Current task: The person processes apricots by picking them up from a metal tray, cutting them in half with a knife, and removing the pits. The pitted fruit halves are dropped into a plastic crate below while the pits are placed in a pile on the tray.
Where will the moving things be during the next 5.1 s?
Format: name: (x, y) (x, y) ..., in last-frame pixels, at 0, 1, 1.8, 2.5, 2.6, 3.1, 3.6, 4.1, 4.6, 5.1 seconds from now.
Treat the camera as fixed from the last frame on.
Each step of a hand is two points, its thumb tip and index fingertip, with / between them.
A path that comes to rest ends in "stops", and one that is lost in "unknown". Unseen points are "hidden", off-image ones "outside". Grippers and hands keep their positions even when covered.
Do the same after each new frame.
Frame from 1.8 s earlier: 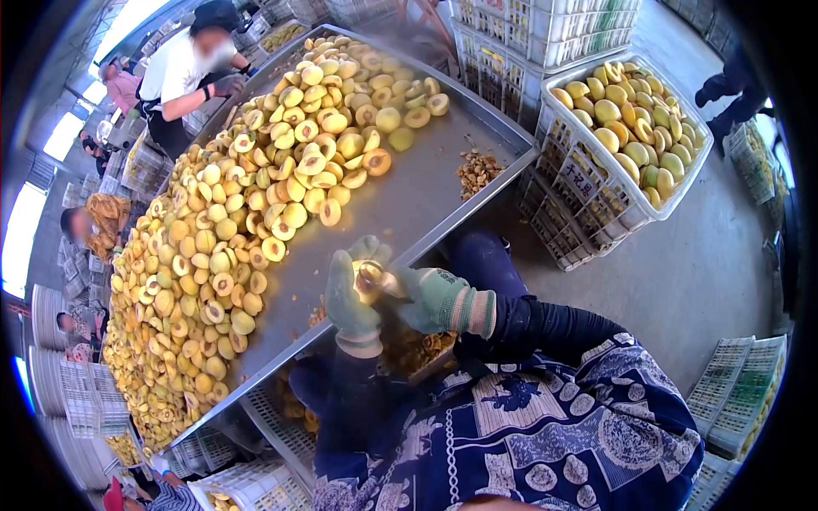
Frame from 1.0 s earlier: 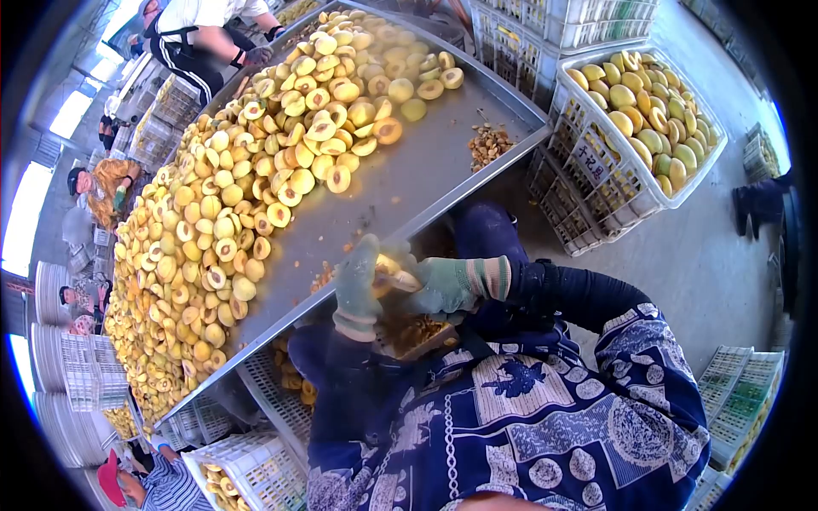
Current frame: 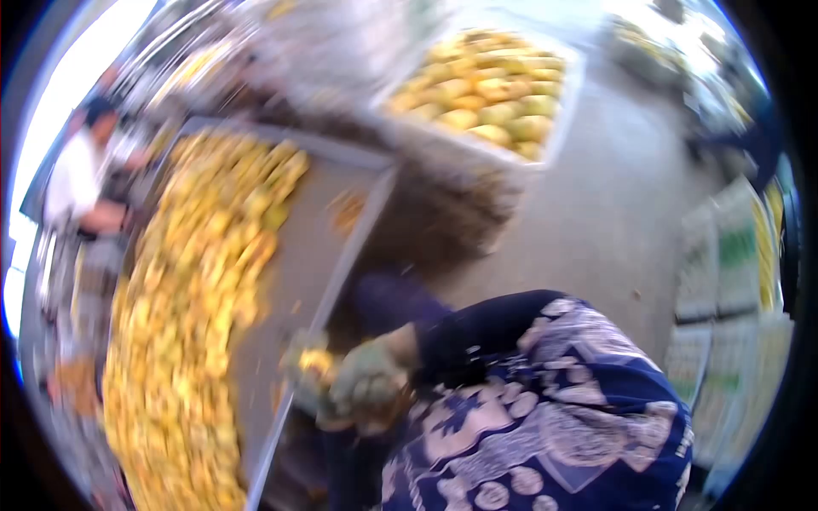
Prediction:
small metal pitting knife: hidden (318, 392) (284, 380) (300, 407) (295, 415) (287, 425) (321, 392) (281, 419) (293, 404) (310, 417)
yellow apricot half: hidden (211, 363) (263, 382) (281, 399) (281, 399) (262, 451) hidden hidden hidden hidden
yellow apricot half: hidden hidden (181, 438) (181, 438) (181, 438) (181, 438) (198, 442) (192, 449) (226, 440) (247, 451)
left hand: (315, 353)/(301, 338) (209, 363)/(192, 358) (235, 378)/(244, 357) (246, 399)/(261, 375) (248, 399)/(261, 374) (233, 449)/(246, 432) (227, 428)/(204, 426) (208, 443)/(217, 415) (240, 414)/(247, 388) (250, 416)/(270, 392)
right hand: (339, 404)/(349, 407) (321, 409)/(333, 407) (289, 396)/(284, 381) (307, 422)/(311, 422) (307, 432)/(319, 437) (307, 422)/(320, 438) (327, 409)/(344, 405) (285, 437)/(292, 429) (295, 421)/(279, 404) (317, 430)/(323, 425)

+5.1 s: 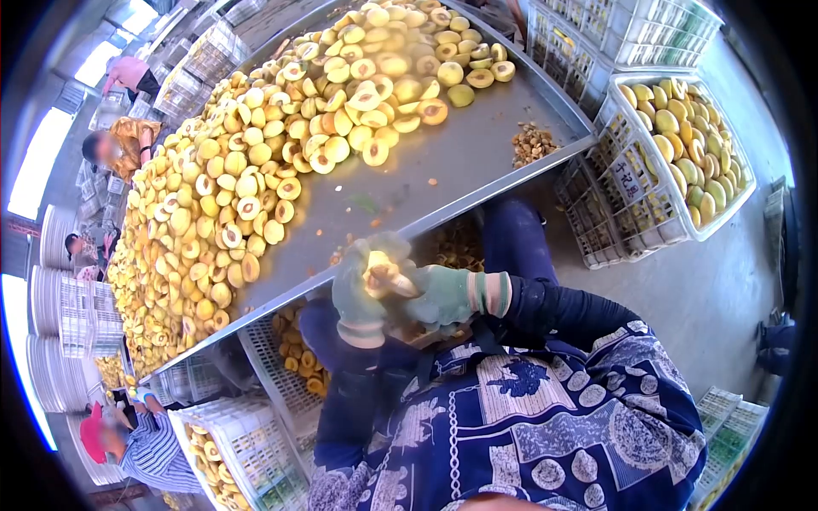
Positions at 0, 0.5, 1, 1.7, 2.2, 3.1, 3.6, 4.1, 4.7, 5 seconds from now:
small metal pitting knife: (399, 284) (407, 290) (421, 274) (408, 245) (385, 239) (407, 271) (415, 277) (415, 255) (374, 254) (401, 247)
yellow apricot half: (380, 273) (395, 274) (325, 289) hidden hidden hidden hidden hidden hidden hidden
yellow apricot half: (274, 231) (274, 231) (274, 231) (290, 212) (348, 227) (391, 254) (403, 258) hidden hidden hidden
yellow apricot half: (284, 211) (284, 211) (284, 211) (284, 211) (284, 211) (284, 211) (284, 211) (284, 211) (316, 242) (378, 236)
left hand: (352, 244)/(385, 235) (365, 241)/(391, 241) (306, 269)/(311, 257) (303, 209)/(280, 202) (332, 206)/(349, 196) (363, 231)/(384, 220) (379, 237)/(380, 222) (271, 275)/(258, 275) (313, 236)/(316, 225) (345, 220)/(378, 203)
right hand: (399, 300)/(402, 299) (411, 320)/(418, 328) (424, 295)/(426, 313) (401, 261)/(404, 279) (376, 256)/(376, 258) (407, 287)/(398, 278) (425, 292)/(430, 311) (407, 271)/(411, 283) (371, 271)/(377, 268) (396, 267)/(395, 254)

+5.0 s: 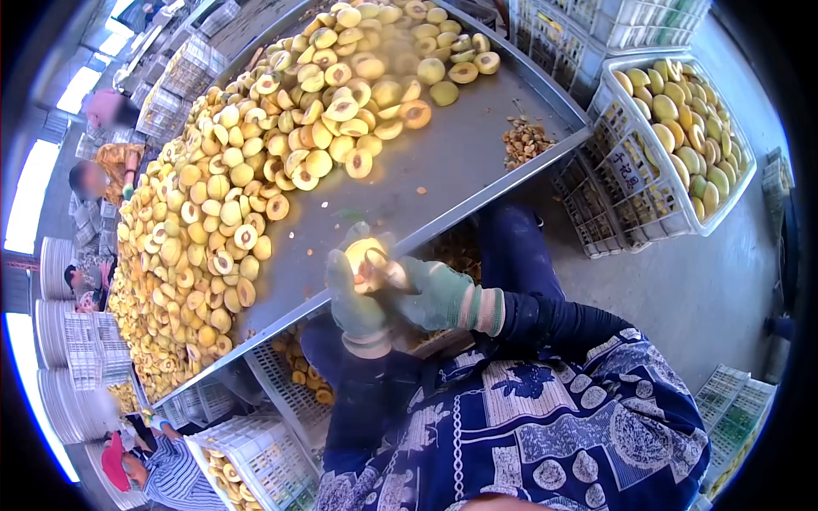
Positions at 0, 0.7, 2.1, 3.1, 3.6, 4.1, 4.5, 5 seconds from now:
small metal pitting knife: (391, 272) (394, 282) (399, 288) (411, 301) (407, 311) (364, 324) (418, 115) (442, 31)
yellow apricot half: (366, 264) (375, 269) (379, 292) (390, 279) (395, 286) (308, 314) hidden hidden
left hand: (328, 254)/(363, 228) (364, 265)/(353, 242) (336, 279)/(362, 241) (365, 269)/(372, 238) (369, 275)/(376, 249) (288, 309)/(281, 294) (252, 266)/(243, 261) (334, 117)/(312, 95)
right hand: (388, 294)/(386, 279) (393, 304)/(389, 294) (400, 307)/(389, 279) (397, 314)/(400, 328) (408, 322)/(428, 342) (378, 347)/(380, 371) (403, 156)/(402, 174) (436, 34)/(441, 39)

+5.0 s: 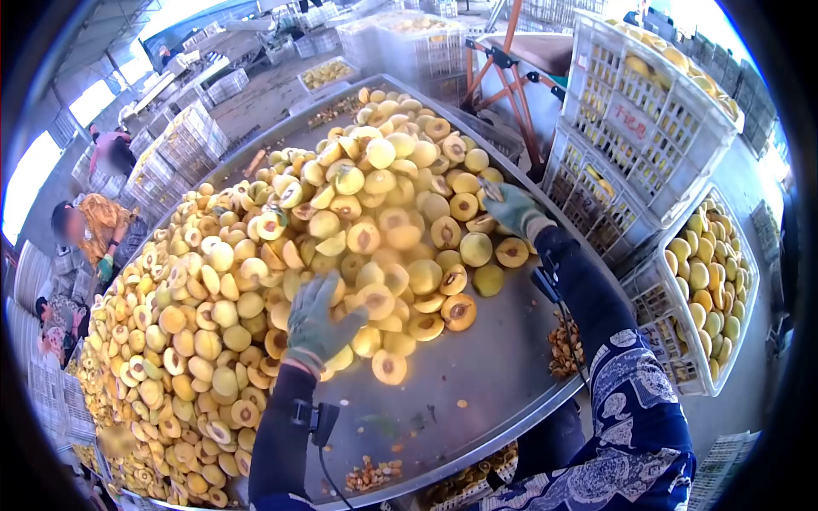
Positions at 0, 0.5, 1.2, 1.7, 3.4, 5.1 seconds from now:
small metal pitting knife: (491, 190) (422, 262) (508, 228) hidden outside hidden
yellow apricot half: hidden hidden hidden (399, 374) (359, 509) outside
greenish apricot half: (488, 280) (485, 322) (518, 306) (497, 398) (478, 402) (478, 402)
orange apricot half with pit: (458, 312) (464, 349) (466, 421) (466, 421) hidden hidden
left hand: (365, 312)/(334, 271) (376, 342)/(348, 301) (481, 374)/(469, 331) (418, 378)/(379, 346) outside/(351, 492) outside
right hand: (484, 194)/(487, 199) (410, 273)/(408, 267) (510, 235)/(517, 221) (430, 365)/(432, 348) outside outside

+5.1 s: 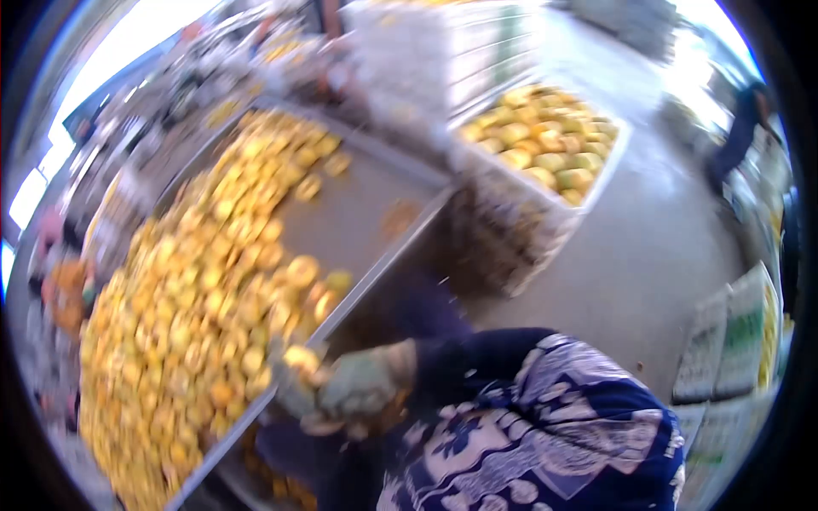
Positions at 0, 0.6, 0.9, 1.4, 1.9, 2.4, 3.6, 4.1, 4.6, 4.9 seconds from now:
small metal pitting knife: hidden (328, 354) (323, 368) (275, 351) (303, 380) (319, 394) (316, 378) (286, 376) (310, 390) (314, 396)
yellow apricot half: hidden (210, 393) (209, 392) (261, 377) (282, 388) (296, 397) hidden hidden hidden hidden
yellow apricot half: hidden hidden hidden hidden (231, 410) (231, 410) (231, 410) (235, 407) (289, 394) (296, 397)
left hand: (307, 359)/(277, 341) (205, 435)/(206, 432) (224, 388)/(213, 396) (264, 387)/(250, 353) (257, 387)/(262, 358) (272, 388)/(275, 367) (216, 430)/(208, 439) (241, 406)/(212, 389) (253, 393)/(269, 363) (261, 397)/(275, 370)
right hand: (320, 378)/(318, 412) (330, 377)/(341, 383) (323, 383)/(333, 382) (262, 367)/(275, 374) (315, 396)/(296, 367) (333, 409)/(319, 392) (318, 396)/(330, 403) (284, 393)/(298, 403) (315, 406)/(313, 387) (334, 409)/(317, 390)

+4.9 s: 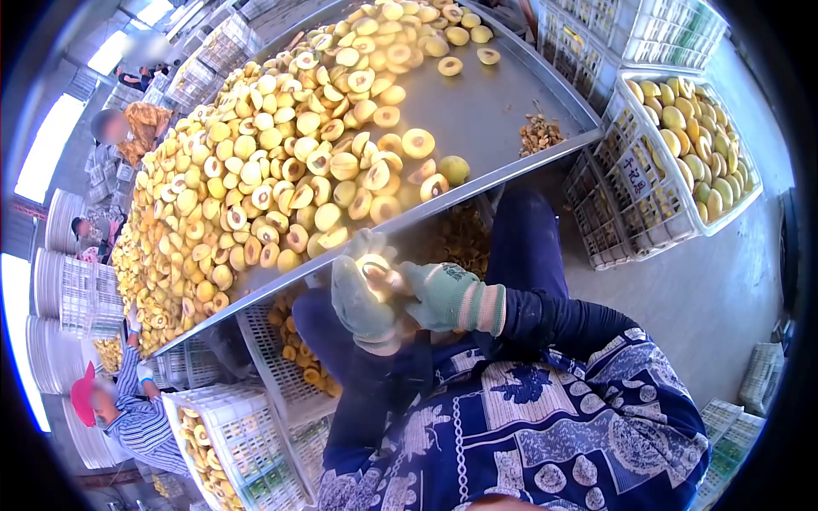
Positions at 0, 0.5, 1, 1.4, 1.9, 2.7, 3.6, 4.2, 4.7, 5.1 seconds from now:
small metal pitting knife: (390, 278) (406, 297) (393, 287) (375, 268) (399, 251) (390, 255) (396, 265) (394, 279) (400, 278) (402, 288)
yellow apricot half: (372, 273) (388, 289) (385, 270) (300, 289) hidden hidden hidden hidden hidden hidden
yellow apricot half: (289, 261) (289, 261) (289, 261) (289, 261) (287, 258) (364, 249) (372, 263) (377, 273) (386, 274) (388, 277)
left hand: (334, 260)/(360, 235) (367, 253)/(396, 251) (355, 252)/(376, 236) (301, 270)/(284, 261) (297, 251)/(280, 254) (328, 239)/(358, 216) (344, 250)/(368, 223) (351, 257)/(369, 237) (370, 253)/(377, 240) (373, 255)/(382, 245)
right hand: (405, 301)/(396, 273) (406, 316)/(411, 316) (401, 306)/(402, 328) (392, 281)/(392, 304) (391, 270)/(405, 277) (391, 278)/(395, 259) (401, 288)/(404, 269) (404, 307)/(399, 278) (417, 309)/(411, 281) (408, 316)/(408, 295)

